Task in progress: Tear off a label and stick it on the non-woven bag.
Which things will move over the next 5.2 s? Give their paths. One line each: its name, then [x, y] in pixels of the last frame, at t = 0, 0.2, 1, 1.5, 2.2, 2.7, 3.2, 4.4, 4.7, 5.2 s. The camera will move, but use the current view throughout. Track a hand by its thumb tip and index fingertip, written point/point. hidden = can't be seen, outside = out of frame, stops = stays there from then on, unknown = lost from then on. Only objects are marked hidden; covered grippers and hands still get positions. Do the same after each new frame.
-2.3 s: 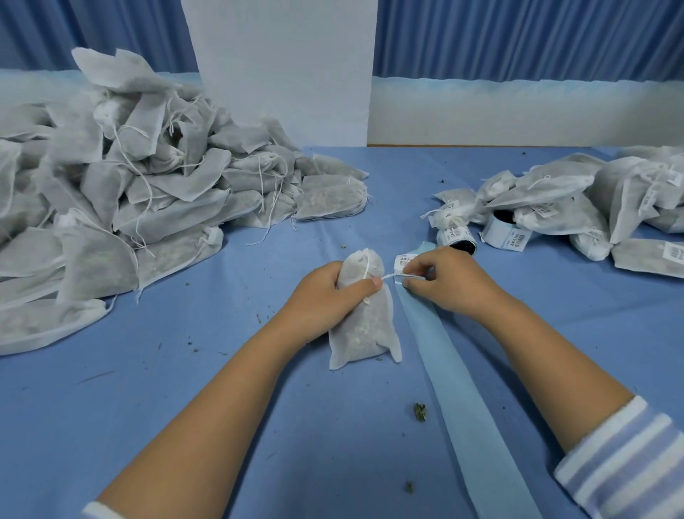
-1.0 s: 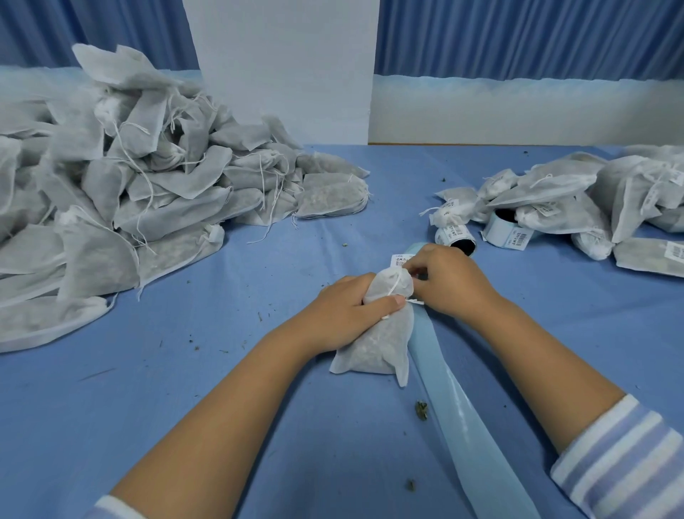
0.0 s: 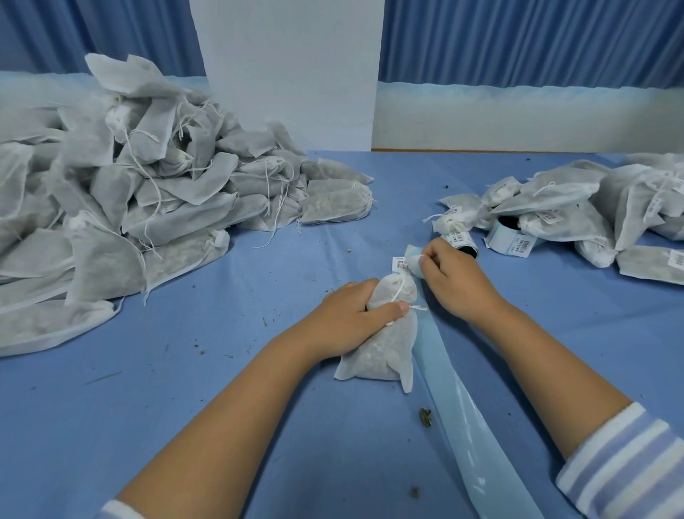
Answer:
white non-woven drawstring bag: [384, 334] [384, 334] [346, 288] [353, 286] [366, 288] [369, 288] [372, 290] [368, 295] [365, 292] [339, 273]
white barcode label: [415, 265] [417, 268] [387, 248] [402, 240] [370, 245] [371, 253] [367, 261] [370, 260] [364, 254] [323, 242]
left hand: [406, 299]/[393, 306] [406, 299]/[397, 301] [340, 247]/[344, 262] [353, 273]/[362, 267] [375, 276]/[372, 264] [381, 276]/[377, 260] [359, 246]/[377, 264] [355, 238]/[364, 268] [346, 238]/[358, 267] [291, 221]/[308, 248]
right hand: [422, 253]/[425, 265] [425, 254]/[426, 265] [400, 246]/[398, 237] [410, 242]/[413, 244] [377, 250]/[378, 259] [376, 257]/[374, 266] [374, 250]/[401, 288] [375, 254]/[374, 259] [373, 249]/[371, 256] [371, 280]/[365, 274]

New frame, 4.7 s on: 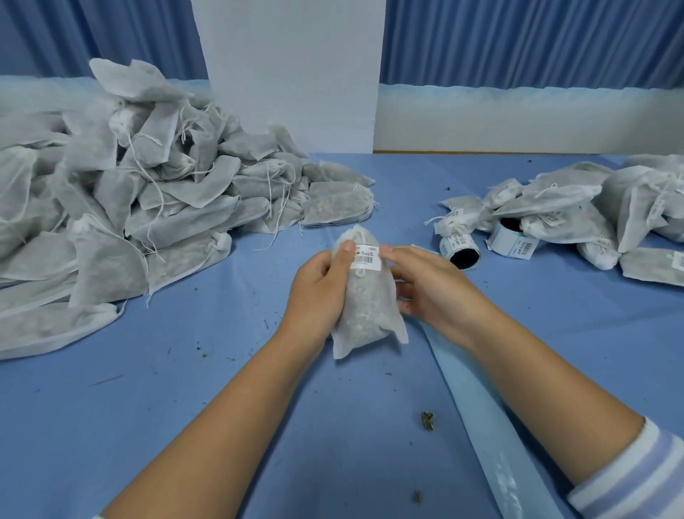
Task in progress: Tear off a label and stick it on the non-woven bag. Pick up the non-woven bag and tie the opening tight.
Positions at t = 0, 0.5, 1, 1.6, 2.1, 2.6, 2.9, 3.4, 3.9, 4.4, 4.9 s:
white non-woven drawstring bag: [367, 294] [340, 275] [518, 164] [484, 181] stops
white non-woven drawstring bag: [262, 188] [262, 188] [262, 188] [262, 188] [262, 188] [255, 192] [304, 238] [340, 264] [354, 277] [345, 279] [355, 290]
white barcode label: [366, 257] [324, 244] hidden hidden hidden hidden hidden hidden hidden hidden hidden
left hand: [348, 241]/[360, 269] [293, 224]/[310, 250] [302, 240]/[304, 253] [270, 254]/[272, 259] [269, 256]/[265, 259] [296, 252]/[301, 218] [330, 262]/[333, 264] [357, 276]/[362, 286] [369, 275]/[372, 283] [369, 275]/[371, 271] [369, 261]/[378, 251]
right hand: [374, 251]/[372, 258] [372, 283]/[367, 277] [401, 252]/[388, 231] [302, 249]/[303, 248] [274, 230]/[282, 235] [303, 247]/[311, 256] [378, 248]/[387, 258] [408, 235]/[399, 238] [368, 290]/[363, 266] [379, 264]/[373, 264] [378, 281]/[369, 283]

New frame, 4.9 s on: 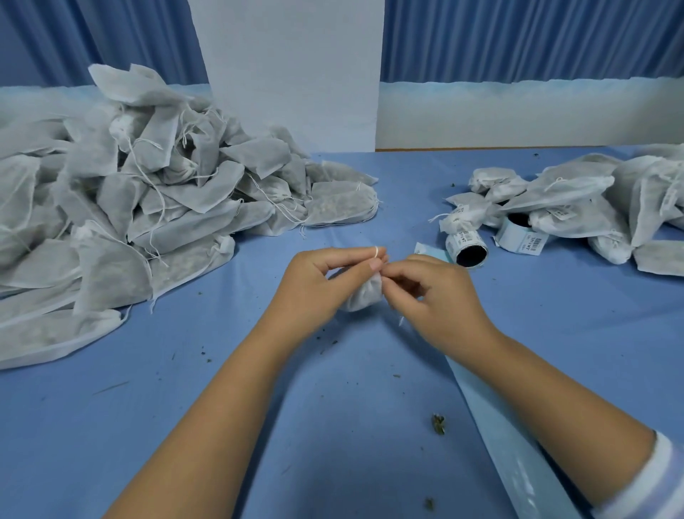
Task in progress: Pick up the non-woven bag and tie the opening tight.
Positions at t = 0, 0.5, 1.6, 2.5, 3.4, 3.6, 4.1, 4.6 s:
white non-woven drawstring bag: [361, 291] [368, 309] [362, 300] [362, 300] [362, 295] [362, 296] [370, 314] [371, 316]
left hand: [375, 262]/[383, 250] [384, 291]/[389, 298] [377, 273]/[377, 279] [373, 272]/[375, 276] [367, 267]/[382, 276] [369, 265]/[382, 273] [376, 284]/[402, 279] [388, 278]/[396, 290]
right hand: [384, 282]/[374, 284] [389, 272]/[382, 267] [388, 277]/[388, 279] [382, 276]/[380, 282] [384, 277]/[377, 271] [377, 276]/[377, 267] [389, 262]/[383, 261] [418, 245]/[413, 248]

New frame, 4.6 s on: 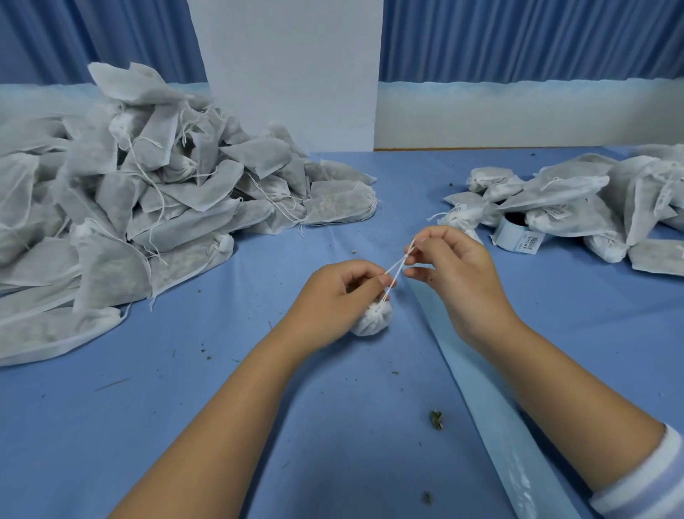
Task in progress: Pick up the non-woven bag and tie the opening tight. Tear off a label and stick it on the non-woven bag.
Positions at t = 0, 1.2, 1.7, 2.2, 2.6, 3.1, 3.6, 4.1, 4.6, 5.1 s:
white non-woven drawstring bag: [370, 314] [354, 272] [360, 276] [361, 279] [365, 288] [366, 290] [366, 290] [367, 293] [372, 287] [321, 261]
white barcode label: hidden hidden [414, 257] [414, 257] [418, 275] [420, 277] [432, 279] [427, 284] [425, 281] [391, 295]
label roll with blue backing strip: [469, 237] [469, 237] [469, 237] [469, 237] [469, 237] [469, 237] [469, 237] [469, 237] [467, 245] [446, 218]
left hand: [386, 276]/[394, 288] [339, 231]/[344, 252] [373, 254]/[376, 261] [352, 249]/[358, 270] [358, 253]/[358, 274] [360, 256]/[358, 274] [362, 258]/[359, 274] [366, 260]/[363, 274] [365, 257]/[378, 274] [335, 233]/[357, 256]
right hand: [416, 243]/[411, 247] [380, 268]/[373, 270] [373, 282]/[364, 277] [434, 286]/[433, 286] [422, 285]/[432, 286] [419, 277]/[424, 277] [429, 285]/[438, 272] [429, 284]/[431, 270] [449, 253]/[469, 235] [437, 241]/[431, 210]

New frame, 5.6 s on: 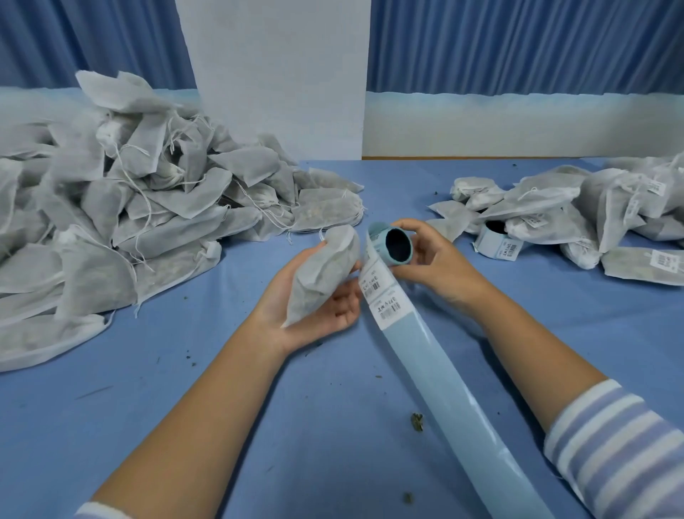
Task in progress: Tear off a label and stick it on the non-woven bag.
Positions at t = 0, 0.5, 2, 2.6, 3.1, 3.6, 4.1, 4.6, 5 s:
white non-woven drawstring bag: [322, 274] [345, 293] [360, 312] [353, 314] [357, 318] [359, 321] [358, 321] [352, 296] [363, 320]
white barcode label: [390, 307] hidden [399, 329] [403, 336] [404, 335] [407, 340] [426, 296] [392, 221] [377, 214]
label roll with blue backing strip: [391, 245] [376, 251] [388, 242] stops
left hand: [335, 248]/[357, 266] [346, 260]/[369, 267] [364, 269]/[375, 287] [358, 269]/[369, 288] [360, 274]/[373, 288] [364, 276]/[377, 293] [364, 275]/[374, 292] [354, 258]/[352, 274] [381, 294]/[368, 294]
right hand: [382, 275]/[386, 232] [390, 255]/[380, 238] [396, 293]/[396, 289] [408, 345]/[385, 320] [403, 342]/[387, 324] [403, 339]/[401, 330] [430, 294]/[432, 288] [396, 244]/[403, 221] [365, 262]/[378, 209]

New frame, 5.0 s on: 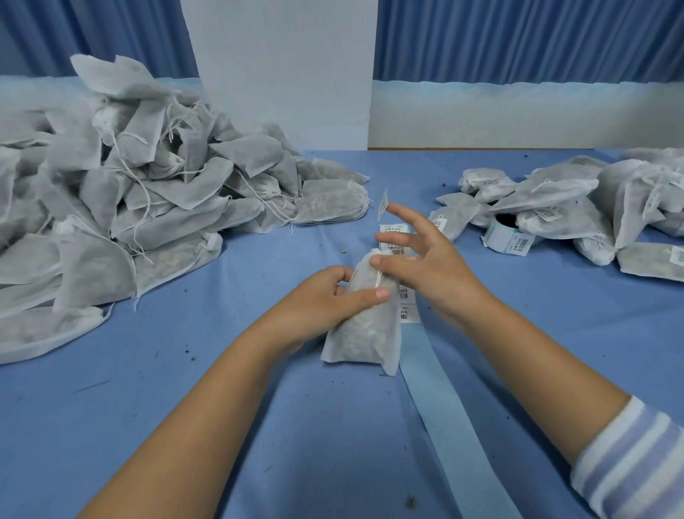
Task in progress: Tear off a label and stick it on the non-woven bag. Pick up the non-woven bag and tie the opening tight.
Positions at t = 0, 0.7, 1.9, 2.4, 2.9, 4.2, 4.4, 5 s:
white non-woven drawstring bag: [367, 316] [356, 304] [358, 302] [364, 299] [336, 285] [538, 167] stops
white barcode label: [383, 205] [387, 273] [364, 273] [369, 273] [327, 254] [558, 171] [558, 171] hidden
left hand: [386, 289]/[373, 289] [366, 290]/[360, 293] [357, 250]/[355, 278] [354, 249]/[352, 278] [305, 241]/[319, 269] [268, 236]/[278, 239] [266, 234]/[275, 237] [261, 235]/[274, 236]
right hand: [369, 256]/[384, 200] [390, 262]/[392, 269] [366, 269]/[369, 254] [366, 279]/[361, 264] [349, 298]/[361, 288] [293, 227]/[294, 231] [270, 220]/[275, 215] [280, 228]/[285, 231]

